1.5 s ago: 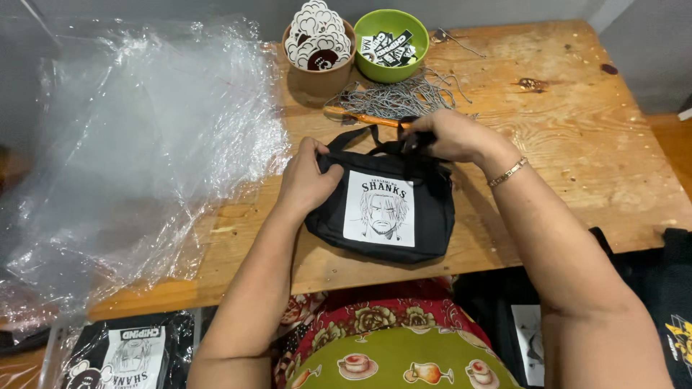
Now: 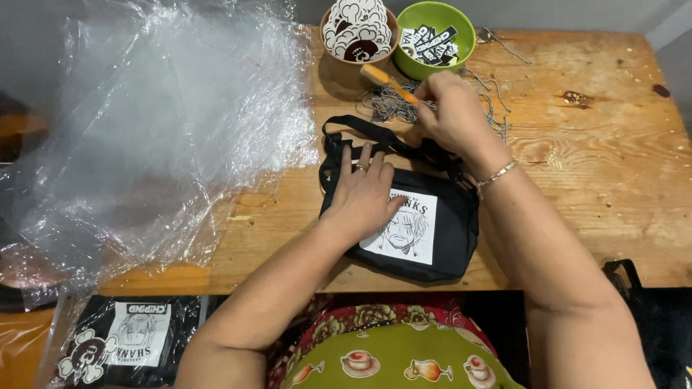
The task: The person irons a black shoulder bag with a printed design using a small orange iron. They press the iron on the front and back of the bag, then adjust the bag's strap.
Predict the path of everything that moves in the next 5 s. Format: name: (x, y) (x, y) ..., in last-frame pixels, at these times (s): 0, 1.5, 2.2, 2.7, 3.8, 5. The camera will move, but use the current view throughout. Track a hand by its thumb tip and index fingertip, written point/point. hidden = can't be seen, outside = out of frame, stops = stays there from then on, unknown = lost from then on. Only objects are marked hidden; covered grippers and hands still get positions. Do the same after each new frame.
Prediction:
black shoulder bag with white print: (402, 221) (403, 210) (396, 197) (388, 187) stops
orange toothbrush: (402, 92) (380, 65) (447, 140) (442, 126) (392, 148) (421, 149)
left hand: (405, 197)/(388, 168) (417, 200)/(393, 172) (422, 214)/(403, 164) (411, 194)/(385, 171) (414, 199)/(371, 160) (418, 208)/(362, 131)
right hand: (417, 107)/(419, 100) (377, 90)/(368, 97) (458, 150)/(453, 151) (453, 132)/(451, 135) (411, 150)/(407, 146) (435, 148)/(434, 143)

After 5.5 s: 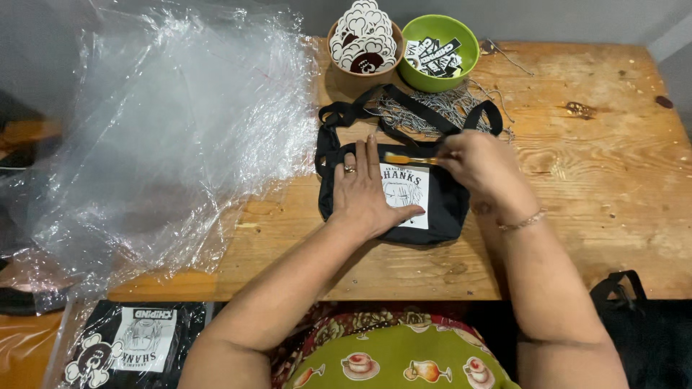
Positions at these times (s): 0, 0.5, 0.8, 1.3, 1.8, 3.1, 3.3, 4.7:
black shoulder bag with white print: (396, 193) (397, 192) (397, 192) (396, 193) (395, 186) (393, 184) (392, 182) (386, 182)
orange toothbrush: (426, 161) (420, 165) (448, 160) (465, 145) (474, 147) (425, 149) (434, 148) (389, 172)
left hand: (424, 215)/(370, 137) (423, 217)/(367, 139) (423, 218)/(368, 139) (423, 217)/(369, 142) (426, 211)/(370, 148) (406, 171)/(374, 117) (406, 172)/(373, 116) (380, 162)/(373, 119)
right hand: (440, 160)/(440, 157) (436, 166)/(435, 165) (468, 162)/(467, 160) (484, 145)/(483, 148) (494, 150)/(491, 147) (448, 152)/(442, 148) (458, 152)/(444, 147) (399, 175)/(395, 174)

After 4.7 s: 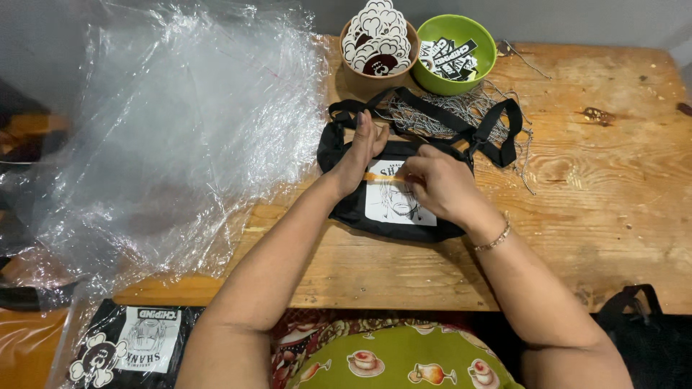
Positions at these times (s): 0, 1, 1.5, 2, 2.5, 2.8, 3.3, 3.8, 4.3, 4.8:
orange toothbrush: (400, 179) (443, 155) (466, 153) (478, 155) (489, 163) (432, 174) (481, 191) (461, 205) (484, 160) (474, 206)
left hand: (390, 168)/(384, 124) (423, 202)/(375, 153) (424, 203)/(379, 148) (420, 213)/(378, 150) (422, 211)/(376, 157) (417, 186)/(378, 156) (417, 187)/(379, 150) (419, 196)/(382, 151) (416, 219)/(379, 150) (416, 219)/(379, 152)
right hand: (410, 183)/(405, 182) (463, 165)/(456, 160) (473, 155)/(476, 154) (505, 156)/(490, 160) (508, 168)/(504, 164) (449, 183)/(442, 174) (504, 188)/(495, 184) (481, 197)/(476, 199) (498, 160)/(497, 159) (493, 200)/(482, 199)

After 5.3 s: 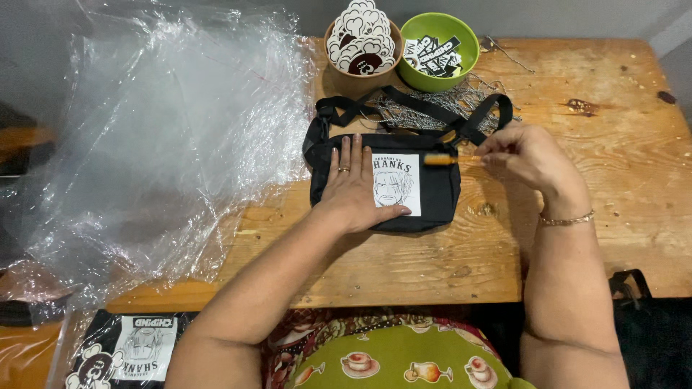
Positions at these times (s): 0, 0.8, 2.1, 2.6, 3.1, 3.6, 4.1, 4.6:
black shoulder bag with white print: (387, 183) (377, 183) (384, 183) (388, 183) (389, 185) (389, 186) (403, 190) (444, 198)
orange toothbrush: (467, 159) (382, 153) (407, 156) (446, 159) (448, 158) (468, 159) (491, 143) (548, 180)
left hand: (408, 211)/(366, 147) (342, 132)/(329, 108) (376, 151)/(361, 129) (389, 165)/(364, 130) (393, 170)/(366, 129) (400, 173)/(367, 136) (441, 215)/(403, 155) (434, 214)/(429, 145)
right hand: (482, 160)/(480, 159) (389, 158)/(382, 152) (423, 169)/(417, 154) (477, 163)/(465, 162) (469, 161)/(466, 161) (457, 186)/(477, 177) (449, 164)/(463, 145) (486, 174)/(481, 162)

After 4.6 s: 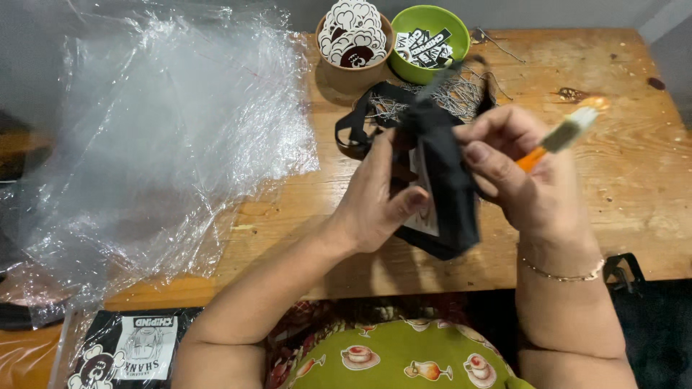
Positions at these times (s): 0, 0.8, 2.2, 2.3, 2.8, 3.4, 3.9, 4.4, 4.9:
black shoulder bag with white print: (432, 182) (390, 182) (378, 193) (378, 193) (382, 190) (381, 189) (382, 186) stops
orange toothbrush: (532, 159) (429, 125) (408, 144) (383, 155) (465, 164) (485, 150) (469, 160) (392, 152) (380, 156)
left hand: (422, 195)/(418, 133) (345, 115)/(354, 134) (414, 218)/(403, 177) (413, 222)/(404, 185) (415, 215)/(368, 155) (416, 219)/(359, 150) (411, 203)/(355, 150) (395, 176)/(353, 131) (394, 171)/(353, 130)
right hand: (472, 156)/(468, 145) (425, 158)/(431, 133) (426, 150)/(421, 142) (398, 160)/(396, 150) (486, 162)/(480, 165) (510, 149)/(504, 153) (492, 166)/(490, 160) (402, 154)/(394, 154) (390, 165)/(383, 157)

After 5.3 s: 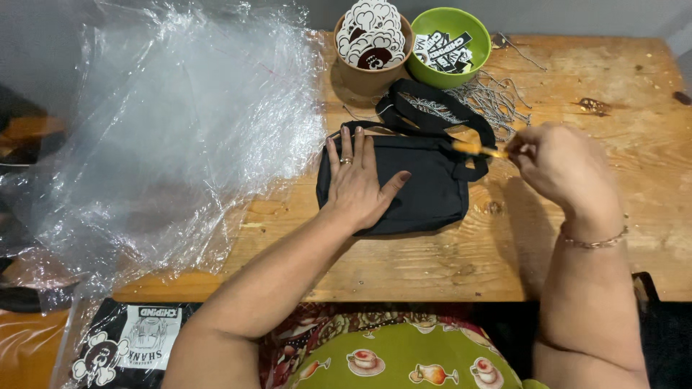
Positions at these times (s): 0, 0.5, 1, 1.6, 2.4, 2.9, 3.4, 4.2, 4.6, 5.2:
orange toothbrush: (493, 152) (463, 160) (419, 152) (387, 160) (391, 210) (441, 203) (424, 158) (426, 196) (422, 160) (434, 186)
left hand: (411, 175)/(369, 139) (415, 177)/(370, 142) (406, 170)/(363, 134) (395, 159)/(370, 134) (384, 143)/(367, 138) (407, 169)/(370, 136) (416, 179)/(384, 141) (403, 165)/(382, 139) (410, 171)/(383, 142) (412, 170)/(385, 141)
right hand: (521, 163)/(516, 158) (483, 174)/(479, 162) (432, 162)/(429, 154) (403, 167)/(396, 161) (406, 209)/(401, 208) (467, 200)/(457, 197) (434, 165)/(433, 161) (449, 192)/(439, 192) (438, 167)/(433, 160) (452, 183)/(441, 181)

